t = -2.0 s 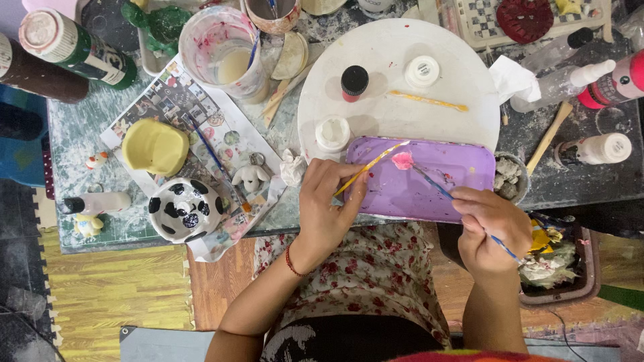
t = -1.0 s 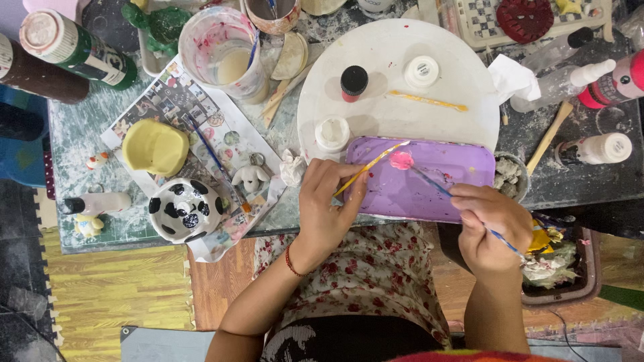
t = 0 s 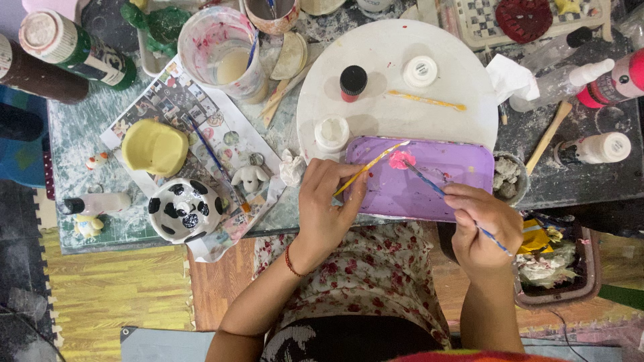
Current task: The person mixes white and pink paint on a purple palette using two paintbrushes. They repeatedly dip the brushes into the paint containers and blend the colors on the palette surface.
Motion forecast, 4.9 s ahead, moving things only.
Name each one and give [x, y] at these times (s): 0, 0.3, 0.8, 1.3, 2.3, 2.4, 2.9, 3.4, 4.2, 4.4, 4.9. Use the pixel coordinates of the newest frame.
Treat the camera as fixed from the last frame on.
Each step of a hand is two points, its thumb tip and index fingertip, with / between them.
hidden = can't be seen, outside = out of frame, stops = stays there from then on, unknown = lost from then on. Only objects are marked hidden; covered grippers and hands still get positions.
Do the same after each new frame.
right hand: [458, 208]/[459, 204] [461, 209]/[463, 204] [448, 212]/[449, 204] [453, 206]/[455, 202] [456, 212]/[457, 204] [453, 211]/[452, 205] [454, 215]/[456, 208] [474, 209]/[468, 204] [466, 205]/[465, 203] [467, 206]/[466, 202] [461, 213]/[460, 209]

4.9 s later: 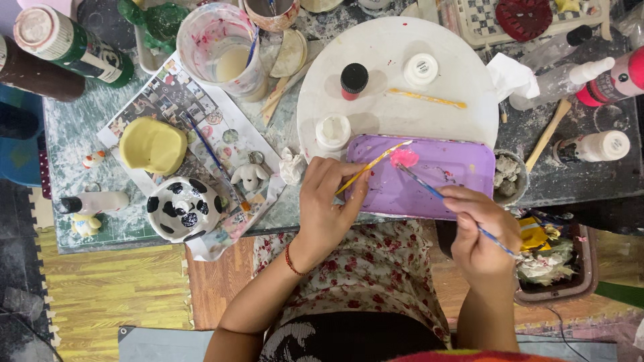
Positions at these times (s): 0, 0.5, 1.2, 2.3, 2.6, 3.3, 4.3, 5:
blue paintbrush: [457, 209] [466, 211] [464, 208] [459, 209] [464, 215] [467, 221] [466, 211] [470, 197]
right hand: [463, 210]/[461, 206] [466, 207]/[466, 207] [471, 204]/[465, 201] [465, 209]/[461, 202] [474, 215]/[468, 208] [472, 221]/[469, 209] [469, 210]/[469, 204] [484, 196]/[479, 197]

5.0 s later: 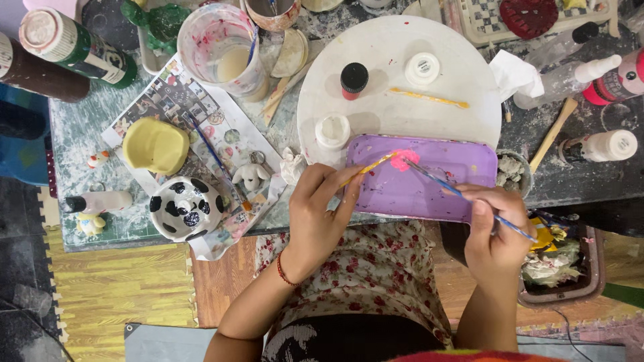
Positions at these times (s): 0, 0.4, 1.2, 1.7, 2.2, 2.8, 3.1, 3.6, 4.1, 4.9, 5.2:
blue paintbrush: [469, 199] [478, 199] [469, 184] stops
yellow paintbrush-like tool: [356, 175] [360, 177] [380, 233] [362, 216] [342, 233] [360, 224] [387, 233] [370, 231] [385, 238] [426, 227] [441, 247]
crumpled white tissue: [291, 166] [291, 166] [291, 166] [286, 162] [324, 194] [336, 190] [280, 163] [326, 191] [334, 214] [273, 119] [273, 119]
white paint bottle: [333, 132] [333, 132] [333, 132] [333, 132] [333, 132] [333, 132] [333, 132] [333, 132] [333, 132] [335, 134] [333, 161]
left hand: [357, 182]/[356, 167] [356, 186]/[357, 171] [369, 234]/[369, 232] [291, 188]/[280, 165] [301, 219]/[312, 194] [317, 201]/[332, 188] [272, 182]/[276, 167] [324, 216]/[328, 195] [322, 232]/[334, 213] [351, 156]/[317, 109] [346, 179]/[326, 148]
right hand: [482, 199]/[478, 199] [480, 197]/[486, 195] [391, 255]/[417, 226] [363, 224]/[356, 212] [350, 241]/[349, 231] [364, 232]/[363, 222] [396, 236]/[387, 231] [369, 230]/[373, 221] [395, 240]/[388, 233] [434, 242]/[437, 229] [460, 263]/[460, 242]

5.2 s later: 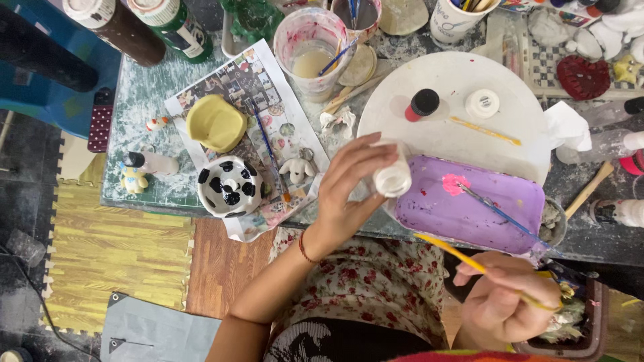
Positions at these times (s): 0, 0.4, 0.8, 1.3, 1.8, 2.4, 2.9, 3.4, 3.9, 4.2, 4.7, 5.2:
yellow paintbrush-like tool: [481, 269] [421, 250] [416, 237] [413, 232] [420, 235] [459, 267] [497, 275] [519, 265] [508, 275] [493, 269] [463, 228] [465, 227]
white paint bottle: [390, 171] [388, 187] [392, 188] [391, 189] [390, 189] [386, 185] [388, 191] [391, 188] [396, 194] [400, 198] stops
left hand: [399, 190]/[395, 156] [395, 208]/[392, 184] [397, 210]/[397, 186] [398, 209]/[394, 185] [399, 208]/[390, 184] [395, 203]/[385, 180] [402, 210]/[383, 189] [403, 206]/[385, 182] [412, 214]/[393, 185] [414, 219]/[398, 190] stops
right hand: [500, 287]/[501, 269] [426, 264]/[433, 261] [407, 243]/[420, 240] [411, 237]/[424, 235] [425, 241]/[436, 233] [477, 283]/[488, 270] [538, 291]/[534, 287] [530, 284]/[545, 290] [499, 300]/[523, 304] [481, 282]/[482, 282] [456, 241]/[463, 253] [458, 240]/[467, 249]

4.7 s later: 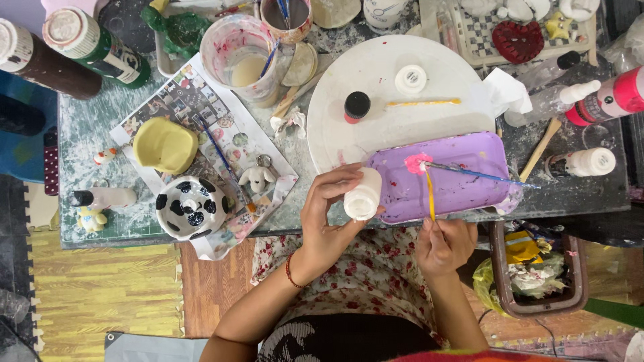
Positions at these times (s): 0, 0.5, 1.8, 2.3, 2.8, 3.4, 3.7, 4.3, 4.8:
yellow paintbrush-like tool: [432, 207] [433, 206] [474, 251] [406, 256] [388, 242] [404, 249] [447, 270] [393, 252] [391, 247]
right hand: [427, 221]/[434, 232] [430, 219]/[438, 227] [498, 264]/[507, 263] [406, 271]/[427, 266] [379, 245]/[398, 240] [404, 261]/[424, 255] [483, 305]/[497, 279] [383, 261]/[402, 255] [381, 257]/[403, 249]

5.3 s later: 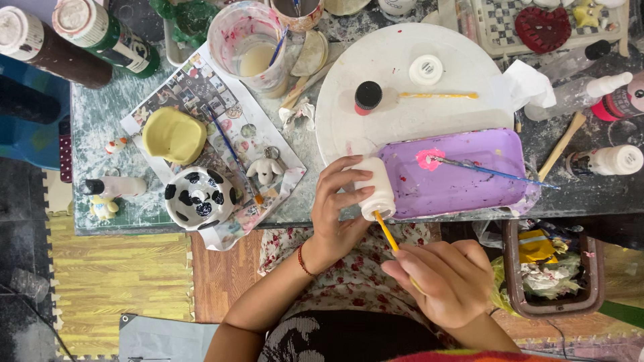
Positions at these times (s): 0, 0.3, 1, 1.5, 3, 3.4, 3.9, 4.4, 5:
yellow paintbrush-like tool: [395, 248] [410, 250] [484, 265] [474, 227] [453, 205] [454, 205] [476, 222] [418, 125] [451, 13]
white paint bottle: [373, 187] [373, 189] [363, 183] [369, 186] [367, 181] [366, 181] [330, 168] [261, 167] [306, 139]
white bottle cap: [426, 70] [426, 70] [426, 70] [426, 70] [426, 70] [426, 70] [426, 70] [426, 70] [407, 58]
left hand: [388, 210]/[368, 190] [391, 208]/[366, 188] [382, 203]/[356, 173] [387, 203]/[361, 171] [386, 197]/[362, 164] [385, 196]/[361, 164] [347, 186]/[321, 151] [281, 177]/[242, 144] [323, 160]/[295, 119]
right hand: [383, 258]/[407, 254] [416, 260]/[424, 262] [501, 307]/[518, 285] [466, 237]/[483, 241] [452, 219]/[459, 223] [455, 220]/[464, 225] [480, 230]/[487, 211] [401, 137]/[419, 133] [402, 73]/[432, 45]

